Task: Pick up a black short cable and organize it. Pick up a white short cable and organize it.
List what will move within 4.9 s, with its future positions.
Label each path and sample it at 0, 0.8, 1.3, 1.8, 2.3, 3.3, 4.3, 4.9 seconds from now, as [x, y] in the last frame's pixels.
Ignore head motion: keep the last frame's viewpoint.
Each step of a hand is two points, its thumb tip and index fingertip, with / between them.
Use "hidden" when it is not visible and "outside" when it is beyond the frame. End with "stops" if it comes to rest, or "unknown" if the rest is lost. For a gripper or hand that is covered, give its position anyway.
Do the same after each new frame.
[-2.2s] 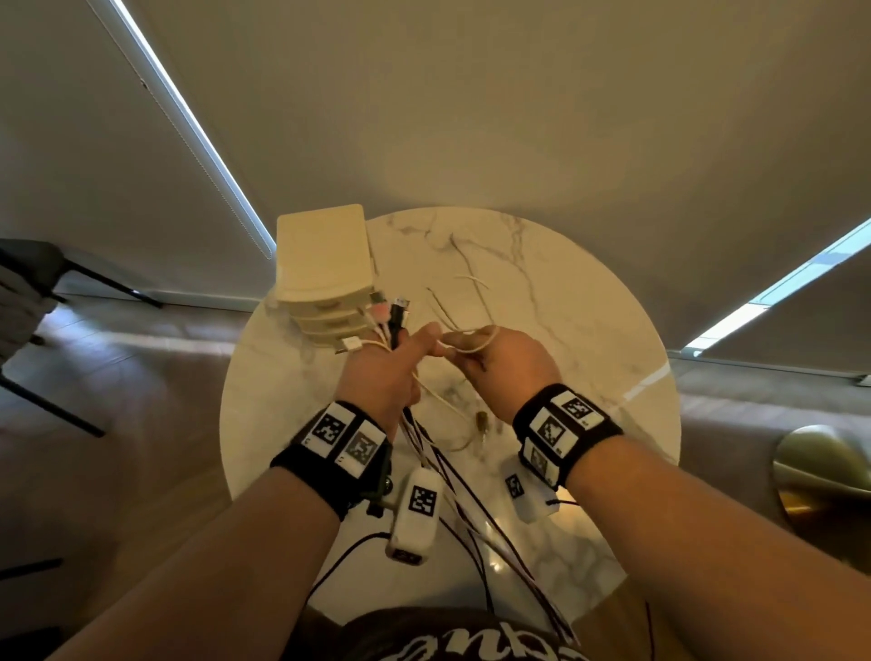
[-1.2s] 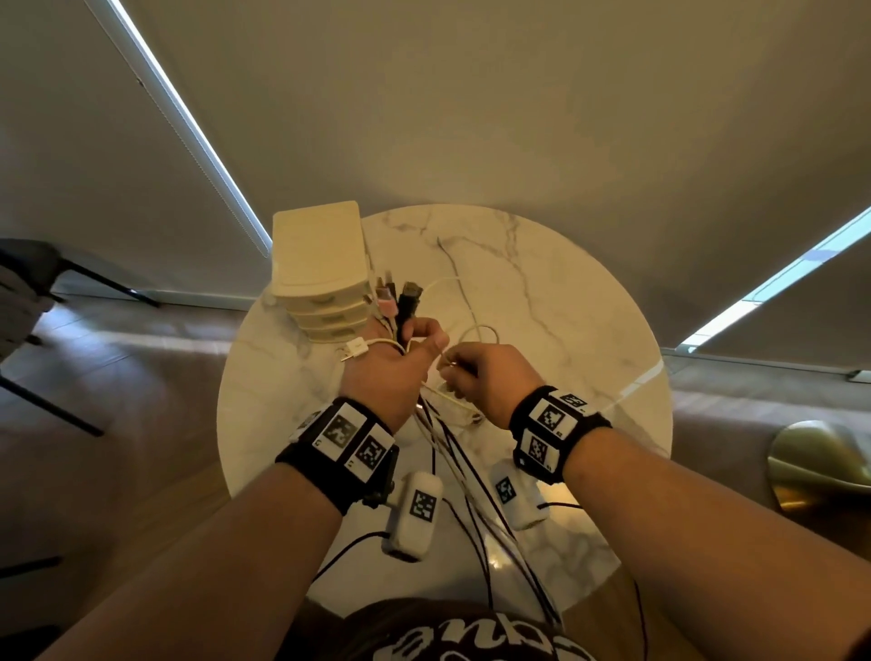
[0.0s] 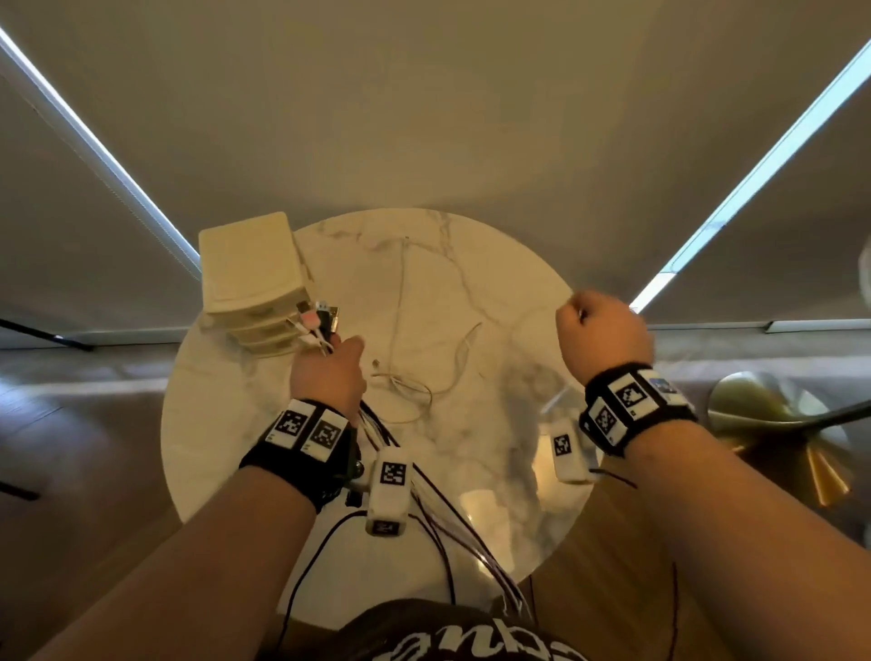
bundle of black and white cables: [381, 433] [414, 434] [427, 410] [405, 369] [455, 340] [419, 355] [357, 396] [315, 397]
left hand: [359, 334]/[348, 352] [419, 352]/[420, 347] [415, 326]/[435, 336] [331, 238]/[326, 267] [339, 192]/[356, 235] [229, 202]/[259, 242] [357, 318]/[350, 298] [271, 308]/[265, 322]
right hand: [570, 304]/[566, 315] [401, 318]/[392, 310] [417, 297]/[423, 273] [460, 451]/[490, 478] [546, 439]/[573, 458] [550, 509]/[573, 458] [292, 293]/[272, 261] [359, 330]/[362, 320]

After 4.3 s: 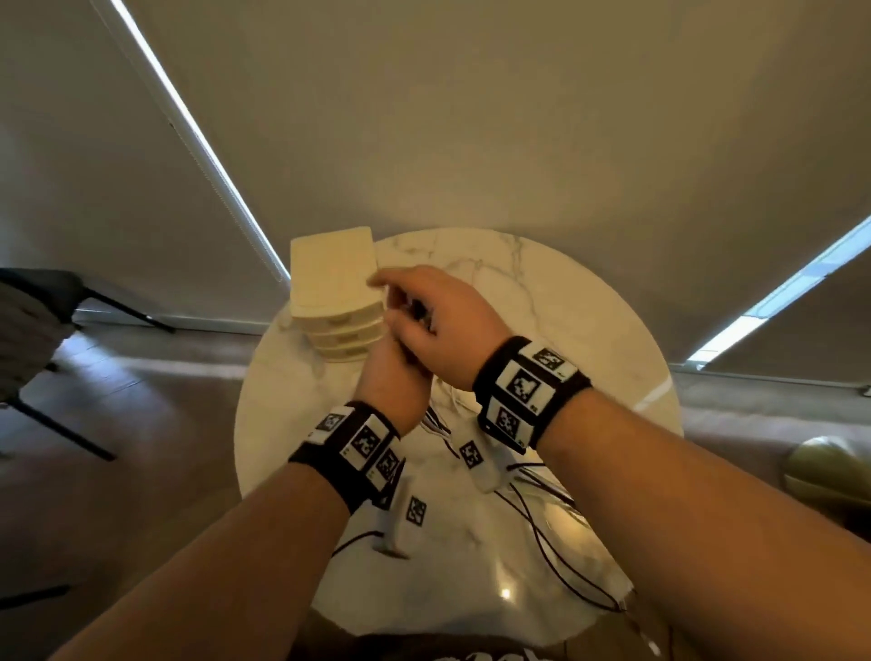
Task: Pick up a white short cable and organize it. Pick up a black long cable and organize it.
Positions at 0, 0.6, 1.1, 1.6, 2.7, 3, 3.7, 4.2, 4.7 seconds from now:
bundle of black and white cables: [435, 420] [389, 412] [386, 442] [421, 425] [472, 426] [446, 392] [466, 440] [479, 426] [544, 441]
thin white cable: [545, 418] [545, 418] [469, 379] [434, 384] [472, 354] [476, 382] [525, 355] [560, 327] hidden
left hand: [442, 342]/[434, 320] [357, 321]/[352, 334] [387, 356]/[385, 370] [421, 352]/[415, 350] [453, 323]/[464, 332] [348, 284]/[374, 308] [497, 323]/[482, 349] [447, 304]/[453, 322] [542, 313]/[537, 346]
right hand: [390, 313]/[374, 281] [434, 351]/[436, 340] [481, 403]/[483, 401] [461, 364]/[460, 371] [451, 353]/[468, 368] [484, 401]/[498, 420] [509, 345]/[512, 362] [639, 377]/[646, 413] [565, 400]/[563, 347]

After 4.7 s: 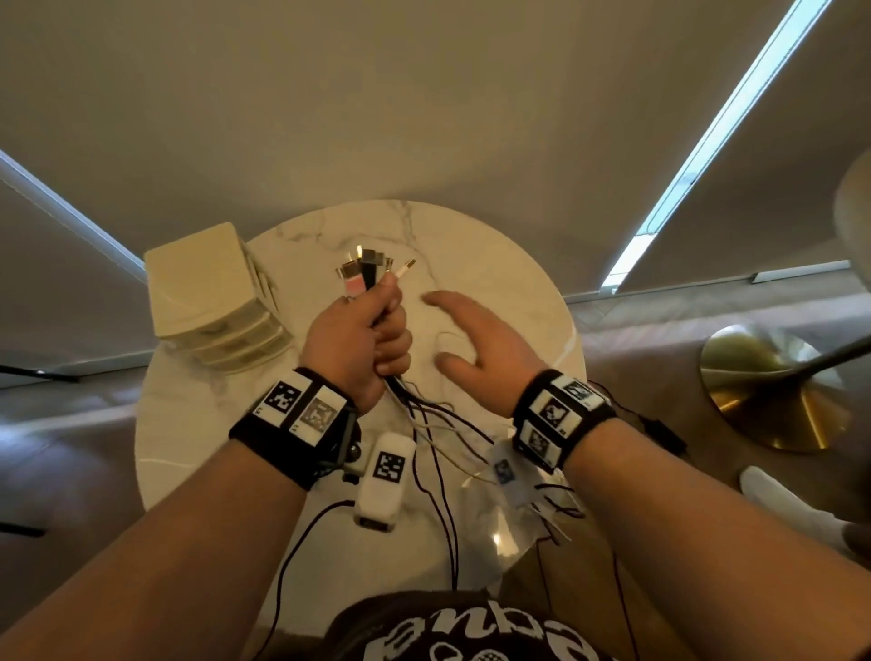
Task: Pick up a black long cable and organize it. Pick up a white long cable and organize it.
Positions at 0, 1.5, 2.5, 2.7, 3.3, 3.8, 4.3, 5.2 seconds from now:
bundle of black and white cables: [412, 402] [396, 362] [397, 402] [396, 407] [399, 388] [344, 363] [375, 373] [376, 317]
left hand: [387, 276]/[384, 310] [305, 244]/[313, 292] [402, 359]/[388, 338] [373, 349]/[388, 367] [367, 315]/[378, 314] [293, 292]/[311, 337] [303, 346]/[308, 385] [292, 320]/[270, 328]
right hand: [435, 356]/[427, 304] [412, 337]/[421, 286] [324, 337]/[295, 298] [319, 359]/[318, 235] [342, 305]/[348, 237] [361, 380]/[369, 404] [384, 355]/[417, 383] [449, 354]/[478, 373]

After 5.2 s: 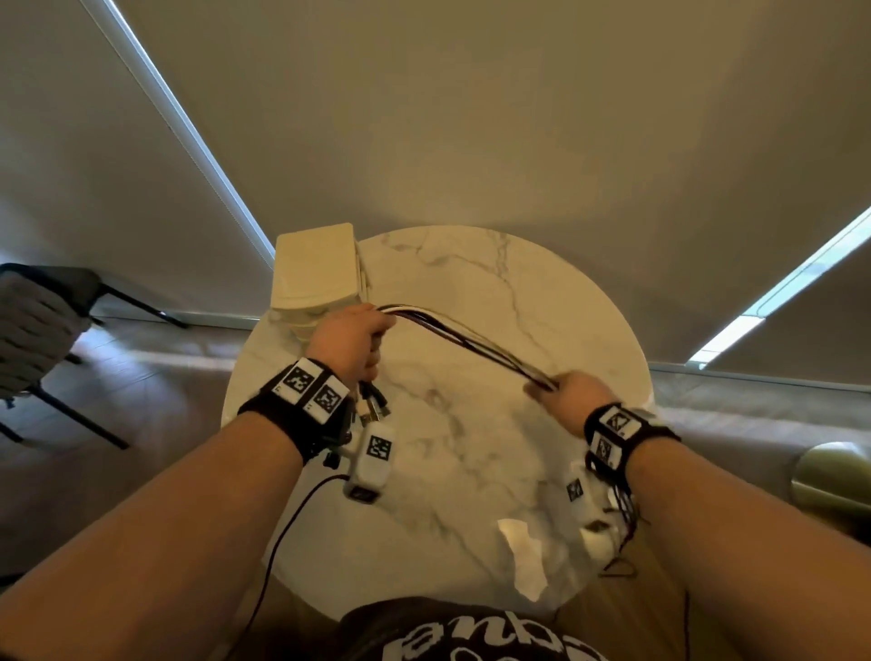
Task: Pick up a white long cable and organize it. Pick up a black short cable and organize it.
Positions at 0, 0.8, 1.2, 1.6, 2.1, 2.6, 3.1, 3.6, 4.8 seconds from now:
bundle of black and white cables: [463, 337] [332, 325] [301, 332] [332, 339] [326, 353] [326, 306] [358, 315] [354, 337] [378, 319]
left hand: [391, 322]/[373, 324] [252, 328]/[230, 334] [293, 339]/[289, 347] [300, 351]/[277, 365] [290, 370]/[291, 398] [300, 293]/[309, 348] [325, 319]/[306, 360] [321, 345]/[306, 372] [402, 318]/[400, 337]
right hand: [521, 388]/[545, 415] [348, 389]/[368, 418] [289, 355]/[285, 312] [354, 344]/[368, 355] [335, 332]/[364, 364] [343, 276]/[373, 309] [384, 312]/[392, 323] [365, 335]/[386, 361] [390, 334]/[385, 376]

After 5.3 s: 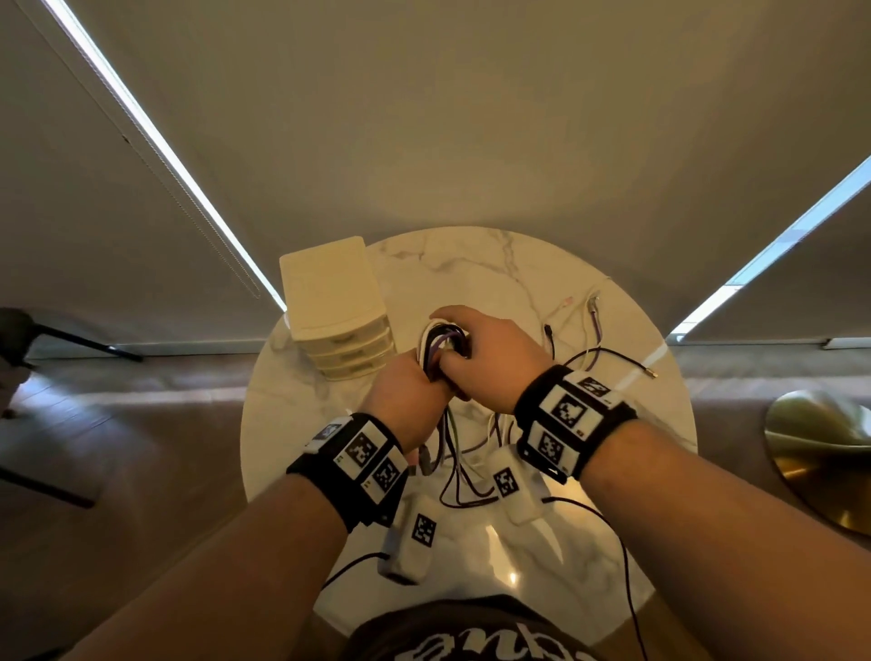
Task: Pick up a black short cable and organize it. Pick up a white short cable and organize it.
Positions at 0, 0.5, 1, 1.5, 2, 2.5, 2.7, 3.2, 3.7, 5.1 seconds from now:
bundle of black and white cables: [441, 357] [432, 363] [448, 358] [445, 369] [452, 377] [431, 360] [408, 353] [410, 365] [410, 377] [455, 398]
left hand: [450, 375]/[453, 387] [464, 390]/[455, 404] [481, 379]/[462, 390] [483, 380]/[478, 410] [483, 397]/[479, 418] [456, 358]/[459, 380] [415, 326]/[426, 351] [418, 345]/[438, 374] [405, 331]/[419, 358] [498, 462]/[466, 429]
right hand: [441, 349]/[430, 311] [453, 344]/[432, 320] [471, 328]/[476, 348] [444, 330]/[459, 348] [427, 347]/[444, 337] [430, 338]/[428, 316] [422, 373]/[426, 405] [442, 388]/[454, 417] [439, 402]/[437, 389] [464, 415]/[469, 418]

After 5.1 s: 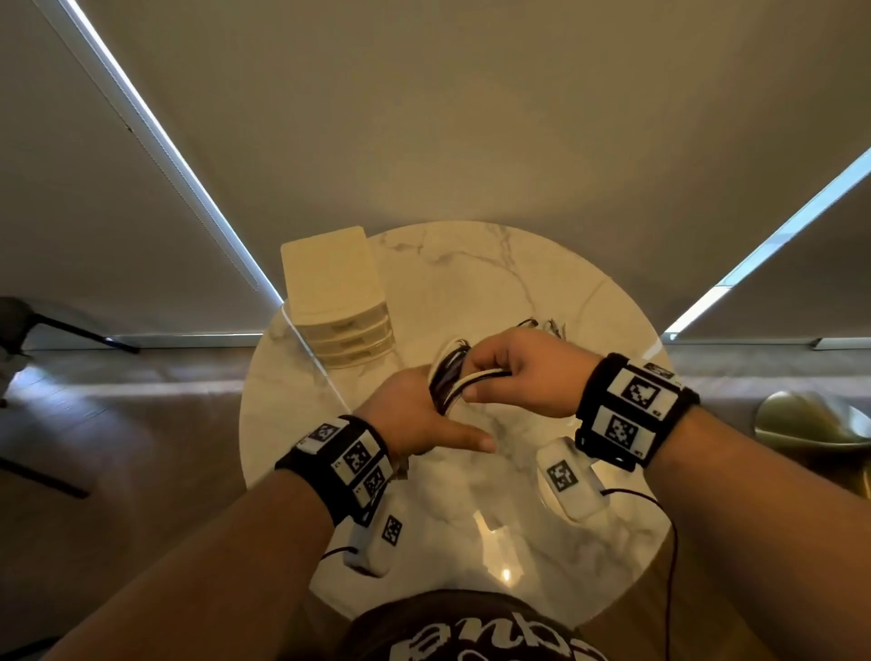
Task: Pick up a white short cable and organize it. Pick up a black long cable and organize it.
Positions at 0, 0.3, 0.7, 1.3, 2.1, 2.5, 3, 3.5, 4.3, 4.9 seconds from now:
bundle of black and white cables: [452, 376] [457, 380] [456, 372] [467, 369] [442, 338] [442, 330] [446, 329] [441, 314] [460, 371] [449, 373]
left hand: [492, 438]/[462, 407] [472, 437]/[451, 424] [485, 415]/[464, 424] [485, 407]/[469, 415] [466, 329]/[460, 346] [464, 307]/[455, 334] [468, 311]/[458, 341] [472, 304]/[470, 338] [445, 410]/[422, 420] [408, 403]/[392, 410]
right hand: [460, 392]/[464, 396] [478, 386]/[442, 361] [470, 361]/[424, 322] [464, 350]/[471, 346] [464, 319]/[479, 301] [454, 388]/[457, 377] [457, 387]/[448, 390] [451, 361]/[457, 378] [477, 369]/[475, 362] [496, 383]/[528, 401]

